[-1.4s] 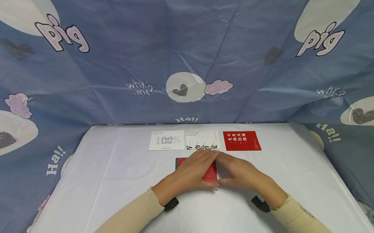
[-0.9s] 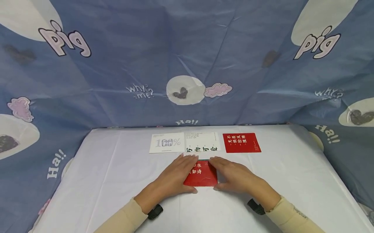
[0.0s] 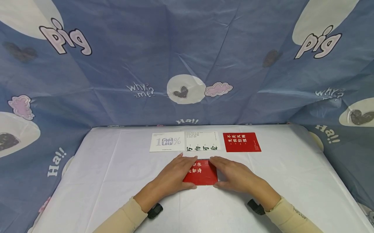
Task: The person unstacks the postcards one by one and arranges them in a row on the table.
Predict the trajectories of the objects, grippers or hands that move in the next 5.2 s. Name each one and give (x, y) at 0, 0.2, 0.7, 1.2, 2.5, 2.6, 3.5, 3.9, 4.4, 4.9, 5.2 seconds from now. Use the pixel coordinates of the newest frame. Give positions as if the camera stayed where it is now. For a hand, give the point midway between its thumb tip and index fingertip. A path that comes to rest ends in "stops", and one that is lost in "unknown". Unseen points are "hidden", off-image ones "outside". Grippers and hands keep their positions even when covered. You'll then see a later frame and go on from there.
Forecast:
red postcard with two rows of white characters: (198, 172) (198, 172) (198, 173) (198, 173) (198, 172) (198, 172) (191, 171) (182, 171) (168, 171) (158, 169) (153, 169)
left hand: (193, 172) (192, 172) (192, 172) (192, 172) (193, 172) (192, 172) (184, 172) (174, 171) (161, 171) (151, 169) (146, 169)
right hand: (208, 173) (208, 173) (208, 173) (209, 173) (209, 172) (208, 172) (201, 172) (191, 170) (178, 170) (168, 169) (163, 170)

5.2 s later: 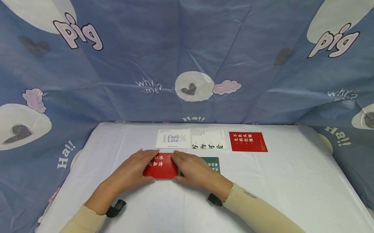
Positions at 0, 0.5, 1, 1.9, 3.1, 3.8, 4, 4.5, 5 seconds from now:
right hand: (169, 166) (168, 167) (169, 167) (172, 167) (190, 167) (206, 170) (208, 170) (210, 170) (212, 170)

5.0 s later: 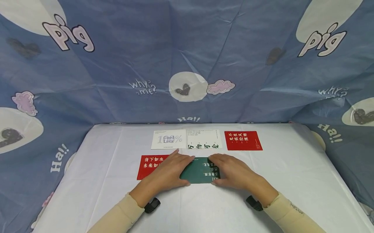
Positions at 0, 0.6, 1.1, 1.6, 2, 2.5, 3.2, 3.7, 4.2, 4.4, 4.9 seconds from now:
green postcard with columns of white text: (199, 170) (200, 170) (201, 170) (201, 170) (202, 170) (205, 169) (219, 168) (234, 168) (249, 167) (253, 166) (256, 166)
left hand: (189, 171) (190, 171) (191, 170) (191, 170) (191, 170) (195, 169) (208, 166) (221, 167) (236, 166) (240, 166) (245, 165)
right hand: (207, 170) (209, 169) (209, 169) (209, 169) (210, 169) (213, 169) (224, 167) (236, 167) (251, 166) (254, 167) (258, 166)

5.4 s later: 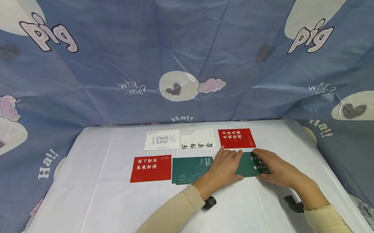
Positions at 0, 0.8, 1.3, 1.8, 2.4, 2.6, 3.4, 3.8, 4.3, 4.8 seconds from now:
green postcard with faint outlined characters: (193, 170) (193, 170) (193, 170) (193, 170) (193, 170) (193, 171) (194, 170) (194, 170) (191, 173) (179, 182)
left hand: (238, 164) (224, 165) (198, 166) (182, 172) (180, 171) (180, 171) (180, 171) (181, 173) (175, 174) (163, 183)
right hand: (251, 163) (247, 162) (228, 164) (211, 169) (208, 169) (208, 169) (205, 170) (208, 169) (205, 171) (193, 182)

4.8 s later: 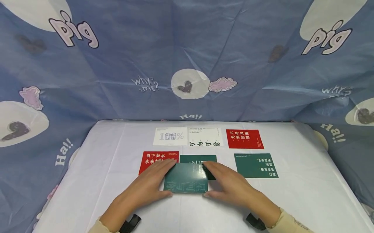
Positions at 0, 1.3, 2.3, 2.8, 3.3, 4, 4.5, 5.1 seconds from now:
green postcard with faint outlined characters: (186, 178) (160, 196) (153, 196) stops
left hand: (170, 178) (145, 196) (138, 197) (140, 195) (153, 184) (183, 169) stops
right hand: (200, 178) (175, 196) (167, 197) (172, 194) (189, 180) (206, 168) stops

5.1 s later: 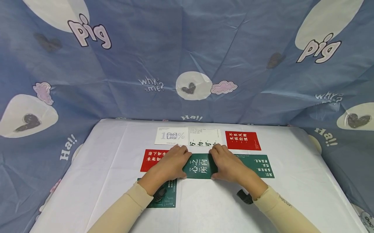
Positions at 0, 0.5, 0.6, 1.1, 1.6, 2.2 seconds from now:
green postcard with four large white characters: (199, 166) (199, 167) (199, 167) (199, 167) (202, 164) (207, 161)
left hand: (186, 167) (185, 167) (186, 166) (186, 166) (189, 164) (196, 160)
right hand: (207, 165) (205, 166) (204, 166) (205, 167) (209, 164) (214, 163)

